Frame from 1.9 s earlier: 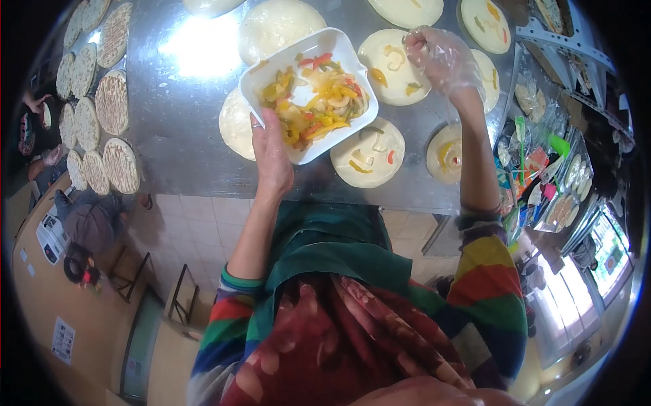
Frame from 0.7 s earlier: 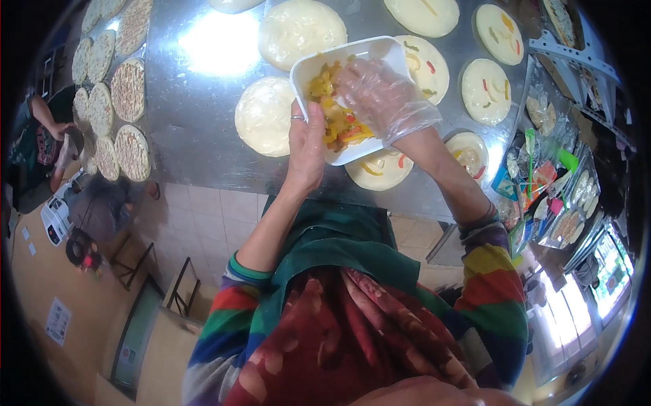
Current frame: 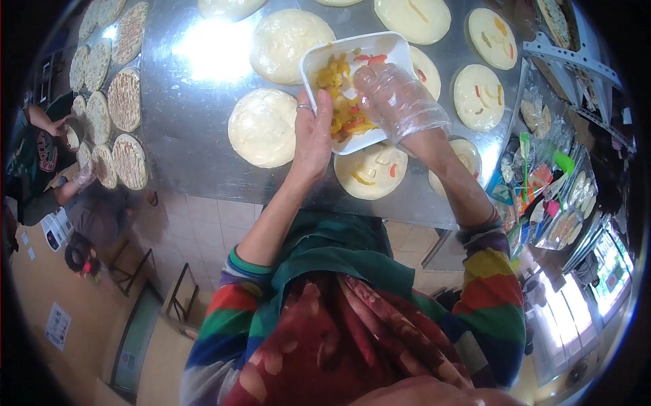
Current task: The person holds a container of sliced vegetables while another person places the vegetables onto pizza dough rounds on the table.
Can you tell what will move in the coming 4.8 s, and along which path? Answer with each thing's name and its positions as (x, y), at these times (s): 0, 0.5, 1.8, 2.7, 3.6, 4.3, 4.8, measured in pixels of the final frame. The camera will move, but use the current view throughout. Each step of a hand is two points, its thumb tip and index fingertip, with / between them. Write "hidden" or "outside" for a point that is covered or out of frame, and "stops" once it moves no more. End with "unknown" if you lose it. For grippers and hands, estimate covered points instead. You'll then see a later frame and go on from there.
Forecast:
white container of sliced vegetables: (358, 91) (357, 75) (369, 90) (367, 87) (345, 78) (360, 86) (357, 82)
left hand: (320, 91)/(326, 80) (318, 73)/(330, 64) (329, 87)/(338, 75) (329, 87)/(338, 80) (297, 86)/(311, 77) (319, 90)/(324, 74) (319, 82)/(323, 69)
right hand: (367, 97)/(363, 80) (389, 92)/(389, 80) (376, 79)/(374, 58) (419, 52)/(411, 47) (440, 15)/(436, 12) (342, 98)/(334, 75) (357, 79)/(360, 65)

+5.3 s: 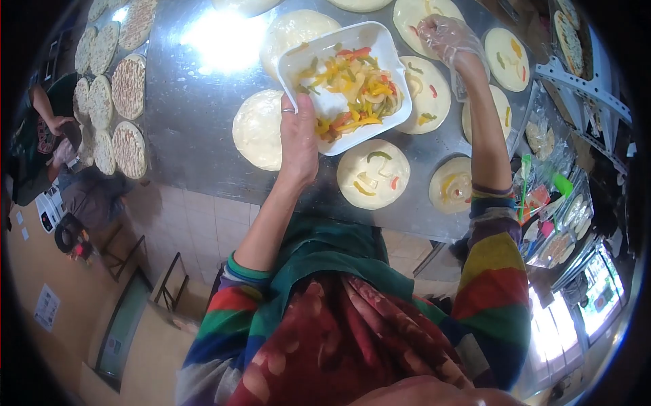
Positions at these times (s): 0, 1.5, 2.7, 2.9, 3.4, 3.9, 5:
white container of sliced vegetables: (344, 88) (371, 103) (371, 88) (370, 86) (349, 85) (357, 83) (335, 87)
green pepper strip: hidden hidden hidden (420, 56) (450, 47) (442, 42) (442, 42)
left hand: (305, 93)/(313, 82) (343, 102)/(339, 86) (338, 81)/(342, 74) (335, 83)/(340, 75) (305, 87)/(316, 78) (319, 84)/(321, 72) (295, 91)/(303, 82)
right hand: (420, 27)/(431, 28) (370, 99)/(362, 68) (398, 67)/(397, 60) (428, 59)/(420, 53) (451, 43)/(452, 39) (390, 117)/(393, 100) (439, 3)/(444, 2)

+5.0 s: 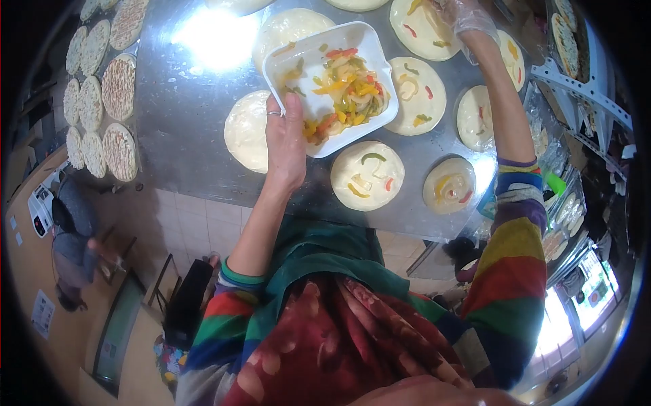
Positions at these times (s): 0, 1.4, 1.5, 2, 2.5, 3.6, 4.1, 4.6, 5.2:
white container of sliced vegetables: (331, 88) (363, 95) (362, 95) (371, 104) (377, 103) (337, 86) (322, 103) (228, 153) (154, 169)
left hand: (290, 93)/(298, 83) (325, 101)/(326, 83) (325, 100)/(328, 83) (338, 107)/(340, 89) (349, 103)/(347, 88) (296, 92)/(305, 81) (270, 110)/(287, 93) (184, 158)/(209, 133) (128, 178)/(144, 163)
right hand: (437, 4)/(442, 3) (416, 78)/(416, 63) (413, 81)/(411, 66) (368, 87)/(359, 64) (376, 96)/(362, 66) (464, 24)/(465, 21) (399, 98)/(394, 81) (252, 159)/(259, 146) (252, 140)/(266, 133)

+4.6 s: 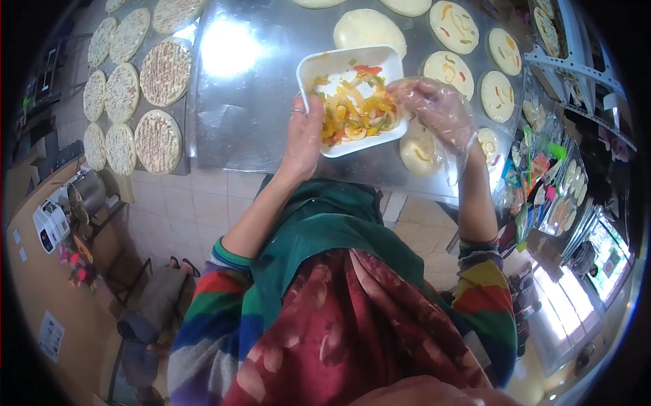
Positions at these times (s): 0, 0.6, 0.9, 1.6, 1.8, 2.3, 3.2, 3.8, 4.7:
white container of sliced vegetables: (352, 100) (243, 126) (247, 130) (266, 127) (260, 122) (236, 120) (243, 126) (257, 136) (234, 127)
pale onion slice: hidden hidden hidden hidden (308, 101) (354, 93) (327, 101) (327, 101) hidden
left hand: (314, 98)/(322, 89) (207, 134)/(223, 125) (212, 139)/(228, 123) (234, 127)/(245, 116) (227, 123)/(241, 116) (204, 125)/(217, 117) (208, 132)/(224, 123) (224, 138)/(240, 128) (200, 135)/(215, 124)
right hand: (399, 93)/(391, 91) (347, 104)/(355, 101) (278, 126)/(286, 110) (278, 124)/(287, 122) (317, 104)/(326, 103) (360, 97)/(368, 95) (317, 129)/(318, 121) (267, 142)/(270, 136) (325, 102)/(328, 97)

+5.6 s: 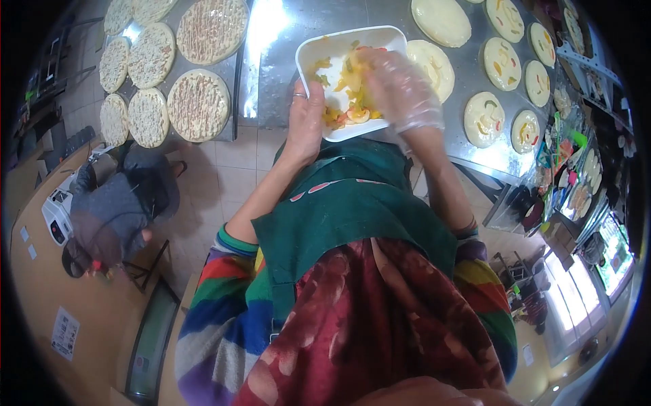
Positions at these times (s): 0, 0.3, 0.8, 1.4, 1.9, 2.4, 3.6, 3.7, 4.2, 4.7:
white container of sliced vegetables: (352, 83) (354, 83) (359, 86) (366, 91) (369, 90) (366, 92) (354, 84) (347, 82) (342, 80) (359, 87)
wide green pepper slice: hidden hidden hidden hidden hidden hidden (447, 69) (445, 61) (427, 51) (427, 51)
left hand: (314, 82)/(326, 74) (320, 86)/(329, 78) (317, 84)/(342, 80) (326, 89)/(344, 84) (329, 88)/(344, 83) (330, 88)/(340, 84) (317, 80)/(329, 80) (309, 79)/(321, 78) (301, 79)/(316, 79) (324, 86)/(329, 81)
right hand: (366, 81)/(363, 61) (403, 118)/(398, 97) (388, 76)/(374, 58) (402, 96)/(394, 79) (406, 119)/(389, 95) (391, 115)/(387, 101) (447, 71)/(443, 70) (446, 61)/(446, 61) (429, 61)/(431, 56) (373, 100)/(369, 78)

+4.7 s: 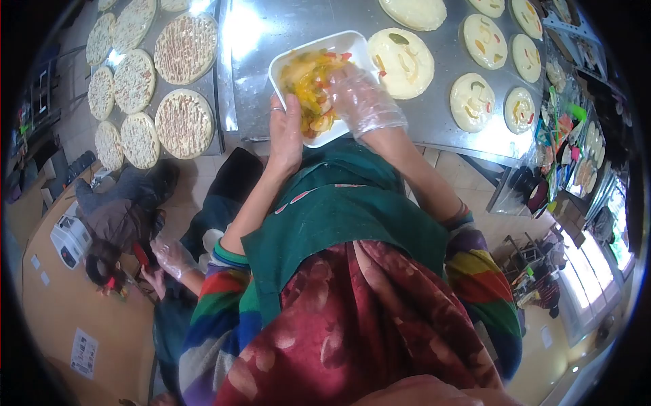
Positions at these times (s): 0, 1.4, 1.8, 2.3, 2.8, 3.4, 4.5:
white container of sliced vegetables: (325, 88) (313, 80) (317, 83) (334, 92) (337, 95) (357, 84) (327, 42)
long red pepper slice: hidden hidden hidden hidden (349, 101) (372, 89) (442, 11)
left hand: (287, 94)/(296, 86) (275, 84)/(290, 78) (276, 86)/(297, 82) (295, 94)/(308, 86) (296, 96)/(309, 86) (317, 81)/(324, 72) (288, 47)/(298, 47)
right hand: (342, 99)/(335, 77) (415, 81)/(415, 80) (410, 82)/(411, 81) (352, 116)/(351, 95) (357, 102)/(362, 97) (380, 87)/(372, 83) (443, 12)/(443, 11)

